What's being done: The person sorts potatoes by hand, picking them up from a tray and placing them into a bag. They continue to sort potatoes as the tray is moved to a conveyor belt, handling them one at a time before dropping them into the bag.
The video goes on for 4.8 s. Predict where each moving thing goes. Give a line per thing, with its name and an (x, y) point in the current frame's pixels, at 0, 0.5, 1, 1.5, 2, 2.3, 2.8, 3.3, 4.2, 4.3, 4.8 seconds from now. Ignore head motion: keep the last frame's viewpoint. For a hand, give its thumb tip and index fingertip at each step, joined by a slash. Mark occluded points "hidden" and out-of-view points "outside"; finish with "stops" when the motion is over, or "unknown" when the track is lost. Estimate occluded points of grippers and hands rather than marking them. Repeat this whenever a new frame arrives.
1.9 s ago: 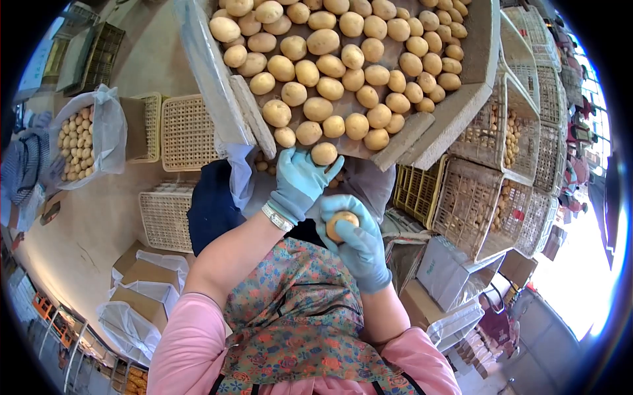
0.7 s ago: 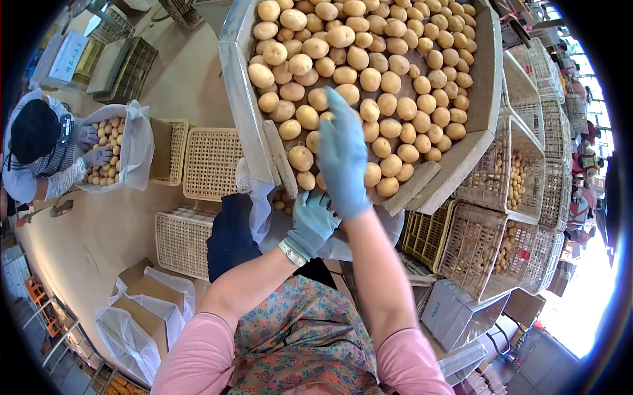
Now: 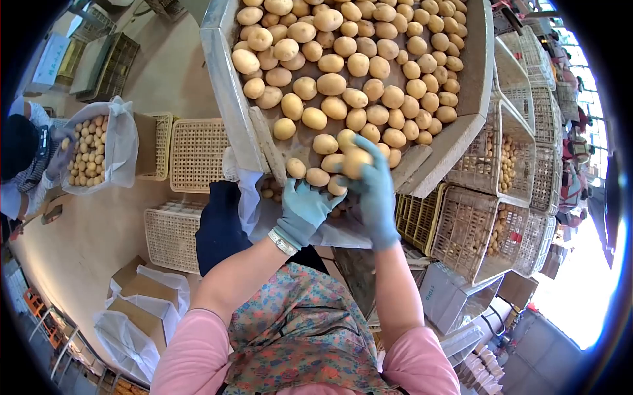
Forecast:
large oval potato: (357, 163) (334, 196) hidden hidden hidden hidden hidden hidden hidden hidden hidden
yellow potato: hidden hidden hidden (426, 138) (426, 138) (420, 140) (410, 145) hidden hidden hidden hidden
yellow potato: hidden hidden hidden hidden hidden (293, 148) (293, 148) (293, 148) (304, 177) stops
right hand: (354, 164)/(353, 147) (338, 211)/(337, 197) (442, 255)/(447, 239) (357, 173)/(354, 155) (333, 197)/(332, 175) (407, 141)/(407, 131) (405, 159)/(422, 142) (317, 168)/(320, 138) (480, 126)/(487, 117) (452, 93)/(456, 79) (344, 50)/(347, 35)

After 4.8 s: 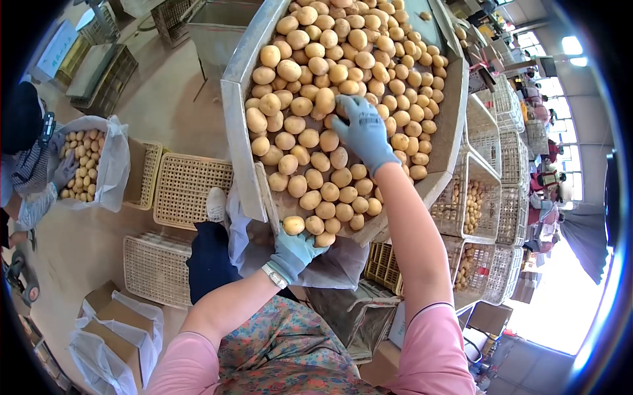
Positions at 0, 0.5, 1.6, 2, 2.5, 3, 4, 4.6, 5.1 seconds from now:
yellow potato: hidden hidden hidden hidden (370, 170) (350, 250) (340, 292) hidden hidden
left hand: (285, 221)/(308, 213) (290, 221)/(311, 213) (294, 219)/(318, 208) (292, 211)/(319, 205) (285, 216)/(313, 208) (282, 218)/(311, 213) (285, 221)/(308, 213) (290, 221)/(310, 214) (285, 226)/(304, 219)
right hand: (339, 117)/(343, 103) (316, 140)/(306, 116) (373, 110)/(370, 104) (404, 266)/(412, 256) (366, 180)/(375, 160) (364, 256)/(351, 236) (352, 287)/(336, 280) (436, 233)/(431, 222) (340, 223)/(339, 204)

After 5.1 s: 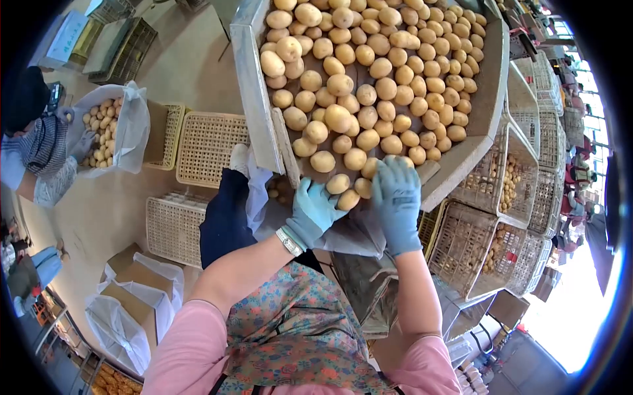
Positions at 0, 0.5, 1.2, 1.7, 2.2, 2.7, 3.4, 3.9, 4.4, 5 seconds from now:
yellow potato: hidden hidden hidden hidden hidden (367, 185) (367, 212) (350, 215) hidden hidden
left hand: (307, 181)/(329, 174) (308, 175)/(333, 168) (308, 172)/(339, 166) (307, 179)/(328, 172) (306, 174)/(332, 169) (304, 171)/(337, 164) (314, 178)/(331, 170) (318, 184)/(336, 180) (308, 176)/(335, 168) (323, 183)/(342, 176)
right hand: (368, 179)/(367, 158) (390, 164)/(402, 145) (389, 135)/(391, 126) (404, 237)/(412, 219) (310, 178)/(300, 156) (364, 193)/(370, 178) (386, 207)/(355, 197) (363, 214)/(348, 197) (326, 181)/(326, 153) (432, 192)/(440, 173)

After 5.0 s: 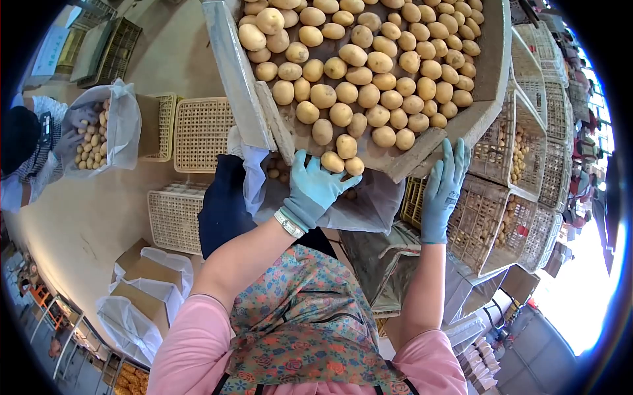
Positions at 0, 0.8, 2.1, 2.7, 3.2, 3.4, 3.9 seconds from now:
yellow potato: hidden (339, 148) (386, 230) hidden hidden hidden hidden
yellow potato: hidden (326, 160) (380, 248) hidden hidden hidden hidden
yellow potato: hidden hidden hidden hidden (319, 91) (331, 109) (500, 198)
left hand: (319, 158)/(340, 149) (307, 151)/(331, 146) (316, 145)/(346, 136) (303, 154)/(324, 143) (300, 151)/(334, 143) (300, 149)/(332, 141) (301, 148)/(333, 138)
right hand: (439, 163)/(447, 141) (332, 155)/(343, 136) (398, 234)/(388, 217) (308, 150)/(303, 118) (312, 105)/(324, 85) (320, 111)/(327, 92) (484, 201)/(497, 193)

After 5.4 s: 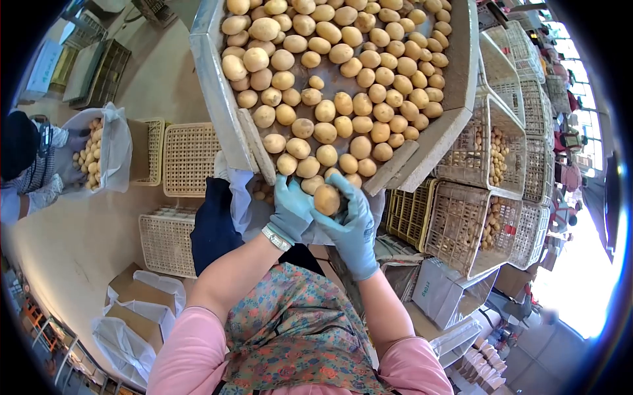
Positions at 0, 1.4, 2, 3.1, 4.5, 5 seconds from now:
yellow potato: hidden (320, 146) (317, 165) hidden hidden hidden
left hand: (284, 171)/(318, 162) (281, 167)/(308, 156) (285, 165)/(310, 159) (296, 175)/(314, 172) (288, 170)/(314, 159) (308, 173)/(323, 159)
right hand: (313, 215)/(334, 179) (308, 150)/(315, 122) (336, 159)/(313, 153) (311, 204)/(311, 181) (376, 155)/(375, 141) (396, 266)/(401, 255)

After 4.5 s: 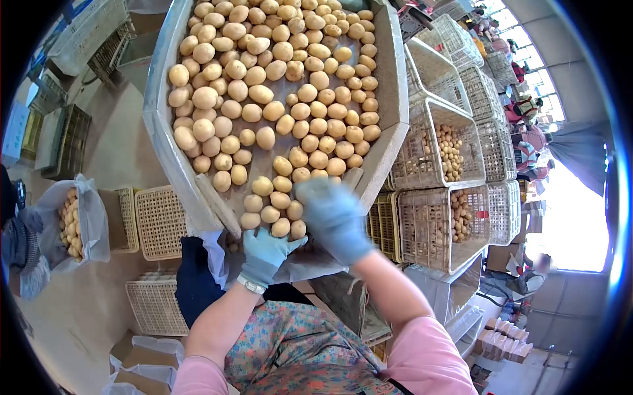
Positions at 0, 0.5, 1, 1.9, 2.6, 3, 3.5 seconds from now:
yellow potato: hidden hidden hidden hidden hidden (315, 163) (368, 261)
left hand: (250, 221)/(272, 206) (267, 222)/(278, 206) (252, 220)/(273, 206) (246, 226)/(264, 210) (248, 223)/(270, 206) (245, 221)/(268, 205) (242, 221)/(265, 204)
right hand: (321, 193)/(317, 181) (374, 283)/(375, 271) (258, 196)/(246, 170) (261, 228)/(250, 207) (333, 178)/(327, 166) (308, 170)/(322, 161) (366, 266)/(371, 253)

